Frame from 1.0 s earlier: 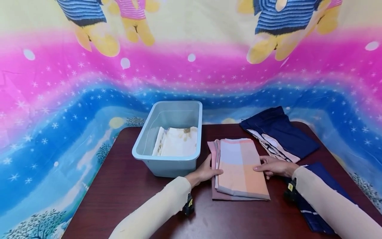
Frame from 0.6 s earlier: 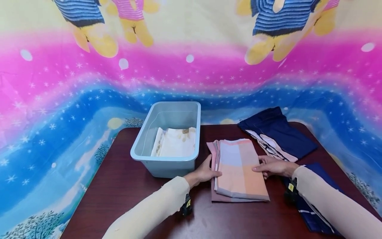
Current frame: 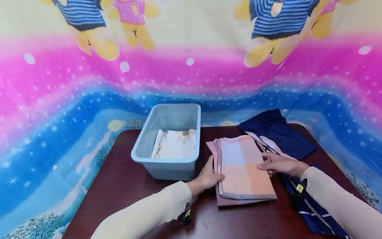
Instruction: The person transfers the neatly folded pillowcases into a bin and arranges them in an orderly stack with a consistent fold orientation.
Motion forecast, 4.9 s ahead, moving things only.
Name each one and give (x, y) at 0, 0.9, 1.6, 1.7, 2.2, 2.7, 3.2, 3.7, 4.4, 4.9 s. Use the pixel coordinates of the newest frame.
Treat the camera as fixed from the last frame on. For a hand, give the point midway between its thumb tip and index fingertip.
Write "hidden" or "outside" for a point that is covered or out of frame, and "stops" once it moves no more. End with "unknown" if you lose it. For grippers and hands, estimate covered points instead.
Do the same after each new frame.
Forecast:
pink and peach checked pillowcase: (242, 169) (248, 168) (250, 163) (251, 162) (252, 155) (251, 150) (243, 146) (233, 144) (220, 142) (211, 140)
left hand: (222, 164) (226, 162) (228, 157) (228, 156) (230, 149) (228, 142) (219, 136) (208, 133) (197, 130) (189, 129)
right hand: (258, 163) (266, 160) (270, 154) (271, 152) (273, 144) (272, 139) (265, 135) (255, 134) (241, 133) (234, 132)

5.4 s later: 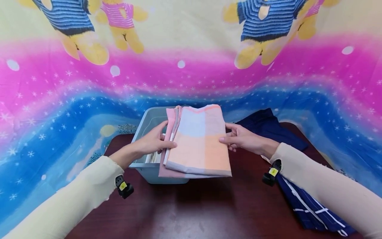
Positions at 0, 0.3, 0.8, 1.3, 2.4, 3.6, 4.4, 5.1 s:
pink and peach checked pillowcase: (196, 140) (189, 138) (180, 135) (174, 133) (165, 132) (162, 133) stops
left hand: (176, 131) (171, 129) (162, 127) (156, 124) (148, 123) (146, 127) (147, 129) (148, 130)
right hand: (218, 132) (212, 131) (203, 128) (198, 125) (188, 124) (184, 125) stops

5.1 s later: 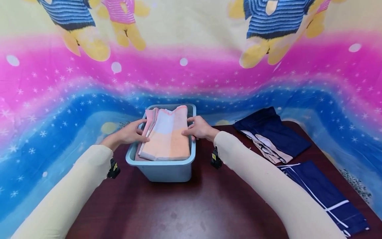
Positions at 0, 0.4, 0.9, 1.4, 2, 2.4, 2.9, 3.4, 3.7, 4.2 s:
pink and peach checked pillowcase: (165, 133) (164, 134) (161, 135) (160, 138) (164, 145) (167, 146) stops
left hand: (150, 129) (150, 129) (150, 130) (150, 131) (152, 134) (152, 136) (153, 136) (153, 134) (153, 133) (150, 128)
right hand: (186, 126) (186, 126) (185, 127) (185, 128) (183, 130) (183, 129) (183, 130) (183, 129) (184, 129) (193, 129)

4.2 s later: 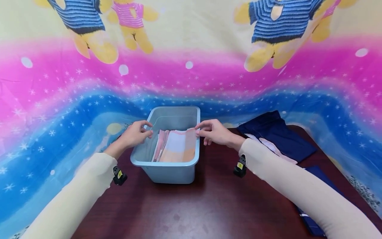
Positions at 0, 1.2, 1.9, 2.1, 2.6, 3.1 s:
left hand: (155, 129) (187, 126) (211, 125) (220, 130) (232, 147) (235, 158)
right hand: (197, 131) (224, 131) (243, 131) (249, 130) (258, 131) (268, 137)

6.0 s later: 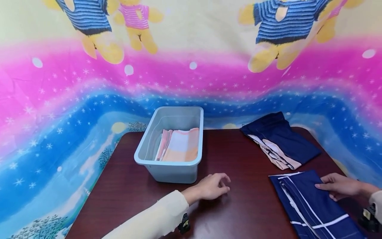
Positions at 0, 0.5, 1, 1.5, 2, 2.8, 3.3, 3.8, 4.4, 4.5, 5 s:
navy pillowcase with white lines: hidden hidden hidden (273, 188) (257, 182) (253, 180) stops
left hand: (232, 187) (231, 187) (230, 188) (229, 186) (225, 182) (225, 180) (231, 177) (238, 176) (237, 175) (237, 177) (239, 180)

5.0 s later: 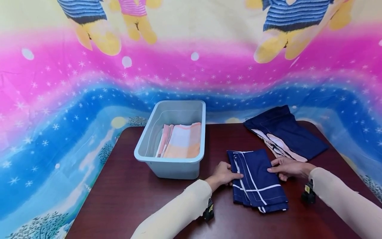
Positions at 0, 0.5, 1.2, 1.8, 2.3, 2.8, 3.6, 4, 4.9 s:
navy pillowcase with white lines: (257, 179) (255, 180) (254, 180) (256, 181) (255, 181) (254, 176) (254, 171) (255, 169) (254, 162)
left hand: (243, 177) (240, 178) (238, 177) (243, 178) (244, 179) (238, 169) (238, 162) (239, 161) (237, 155)
right hand: (272, 173) (271, 173) (273, 174) (269, 175) (268, 174) (268, 169) (270, 161) (271, 157) (270, 147)

